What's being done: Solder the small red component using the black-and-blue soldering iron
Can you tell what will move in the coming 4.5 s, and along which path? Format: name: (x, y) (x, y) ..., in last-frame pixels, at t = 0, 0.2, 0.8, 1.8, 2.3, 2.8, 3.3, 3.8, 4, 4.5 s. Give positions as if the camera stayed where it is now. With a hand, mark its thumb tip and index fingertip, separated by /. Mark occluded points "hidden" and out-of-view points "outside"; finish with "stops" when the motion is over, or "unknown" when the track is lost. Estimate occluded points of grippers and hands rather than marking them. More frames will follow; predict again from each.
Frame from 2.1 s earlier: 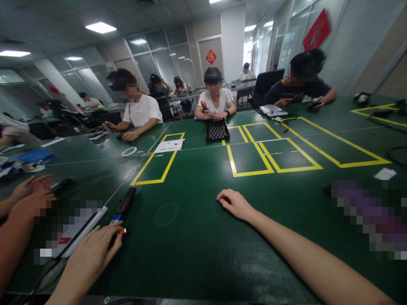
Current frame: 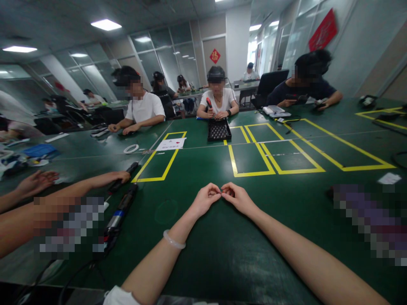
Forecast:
black-and-blue soldering iron: (119, 213) (119, 213) (119, 213) (125, 213) (187, 192) (214, 180) (214, 179) (200, 187) (174, 197) (122, 211)
small red component: (221, 193) (221, 194) (220, 196) (219, 196) (217, 200) (219, 196) (218, 196) (194, 209) (167, 221) (115, 235)
left hand: (223, 195)/(220, 193) (223, 196)/(220, 194) (178, 227)/(181, 210) (124, 245)/(123, 224) (187, 223)/(187, 201) (216, 209)/(215, 190) (222, 207)/(216, 189) (198, 210)/(194, 193) (170, 220)/(167, 203) (116, 236)/(114, 221)
right hand: (222, 194)/(222, 191) (223, 195)/(221, 193) (223, 197)/(221, 194) (222, 198)/(220, 196) (219, 200)/(219, 198) (222, 198)/(221, 197) (221, 196)/(217, 195) (220, 202)/(214, 196) (221, 200)/(217, 197) (221, 201)/(216, 201)

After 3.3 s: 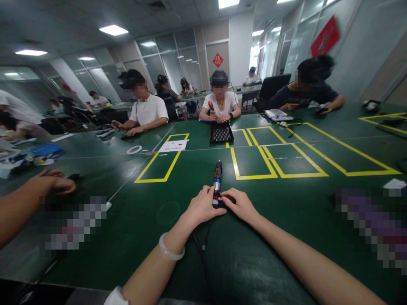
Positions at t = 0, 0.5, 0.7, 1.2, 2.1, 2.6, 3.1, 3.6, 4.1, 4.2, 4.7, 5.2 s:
black-and-blue soldering iron: (217, 181) (202, 189) (177, 199) (125, 211) (125, 212) (125, 212) (125, 212) (125, 212) (124, 214) (123, 214) (158, 201) (211, 183)
small red component: (220, 198) (196, 210) (169, 223) (117, 235) (217, 196) (221, 193) (223, 196) stops
left hand: (224, 210)/(218, 191) (200, 212)/(196, 195) (172, 221)/(169, 204) (118, 236)/(117, 221) (217, 197)/(219, 193) (222, 191)/(223, 193) (224, 198)/(223, 194) (189, 223)/(192, 202) (108, 253)/(114, 227) (112, 251)/(118, 226) (160, 230)/(158, 213) (212, 214)/(208, 197)

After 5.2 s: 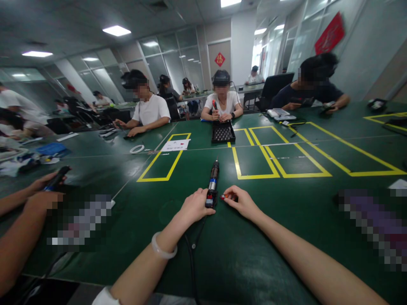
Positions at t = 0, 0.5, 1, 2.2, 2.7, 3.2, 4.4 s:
black-and-blue soldering iron: (212, 182) (215, 181) (216, 181) (126, 211) stops
small red component: (223, 197) (219, 196) (219, 199) (118, 236) (171, 213) (221, 191) (225, 194)
left hand: (214, 213)/(209, 196) (217, 211)/(215, 190) (222, 205)/(215, 188) (122, 236)/(123, 218) (130, 228)/(131, 223) (222, 190)/(221, 190) (225, 197)/(224, 193)

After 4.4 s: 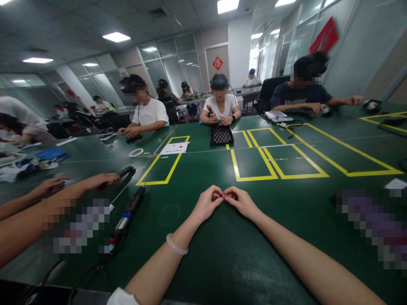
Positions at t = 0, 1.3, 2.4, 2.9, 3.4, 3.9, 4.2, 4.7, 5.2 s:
black-and-blue soldering iron: (127, 216) (131, 214) (212, 185) (211, 185) (199, 193) (136, 213) (127, 215) stops
small red component: (224, 197) (221, 199) (219, 199) (216, 201) (196, 213) (129, 237) (122, 238) (161, 210) (223, 199)
left hand: (224, 199)/(223, 195) (126, 248)/(127, 224) (217, 213)/(210, 197) (219, 213)/(213, 193) (199, 214)/(196, 196) (131, 236)/(128, 220) (126, 240)/(124, 227) (159, 217)/(163, 211) (225, 197)/(221, 198)
right hand: (225, 197)/(224, 195) (223, 199)/(222, 199) (222, 200)/(222, 201) (221, 201)/(217, 201) (220, 212)/(213, 206) (220, 209)/(216, 209) (221, 209)/(216, 209) (220, 208)/(216, 208) (223, 202)/(221, 198)

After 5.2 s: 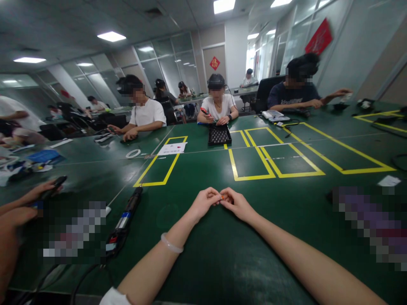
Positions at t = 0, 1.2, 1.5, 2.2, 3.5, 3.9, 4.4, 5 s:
black-and-blue soldering iron: (125, 216) (125, 216) (125, 216) hidden (212, 181) (212, 182) (183, 196) (130, 214)
small red component: (221, 198) (219, 198) (218, 201) (217, 202) (218, 197) (215, 198) (177, 218) (124, 239)
left hand: (223, 196)/(220, 197) (215, 214)/(215, 191) (157, 231)/(154, 204) unknown
right hand: (221, 202)/(220, 197) (221, 201)/(220, 198) (222, 203)/(219, 199) (221, 204)/(219, 201) (222, 200)/(219, 197) (223, 201)/(216, 194) (221, 208)/(216, 205) (221, 208)/(216, 208)

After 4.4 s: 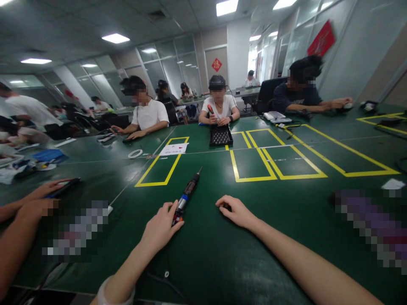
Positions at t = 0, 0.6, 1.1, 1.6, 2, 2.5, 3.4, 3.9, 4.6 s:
black-and-blue soldering iron: (185, 197) (132, 214) (129, 214) (132, 212) stops
small red component: (179, 219) (126, 239) (125, 239) (157, 211) (187, 205) (221, 197) (223, 199) (222, 197) (221, 201)
left hand: (181, 220)/(179, 202) (128, 236)/(124, 222) (128, 240)/(124, 232) (157, 216)/(159, 214) (221, 194)/(219, 194) (223, 194)/(222, 197) (223, 200)/(221, 197) (224, 198)/(222, 197) (163, 222)/(159, 199)
right hand: (222, 209)/(217, 207) (222, 210)/(217, 209) (222, 210)/(217, 209) (220, 208)/(218, 210) (225, 199)/(225, 196) (223, 198)/(223, 197) (224, 200)/(224, 199) (224, 197)/(225, 198) (224, 203)/(222, 201)

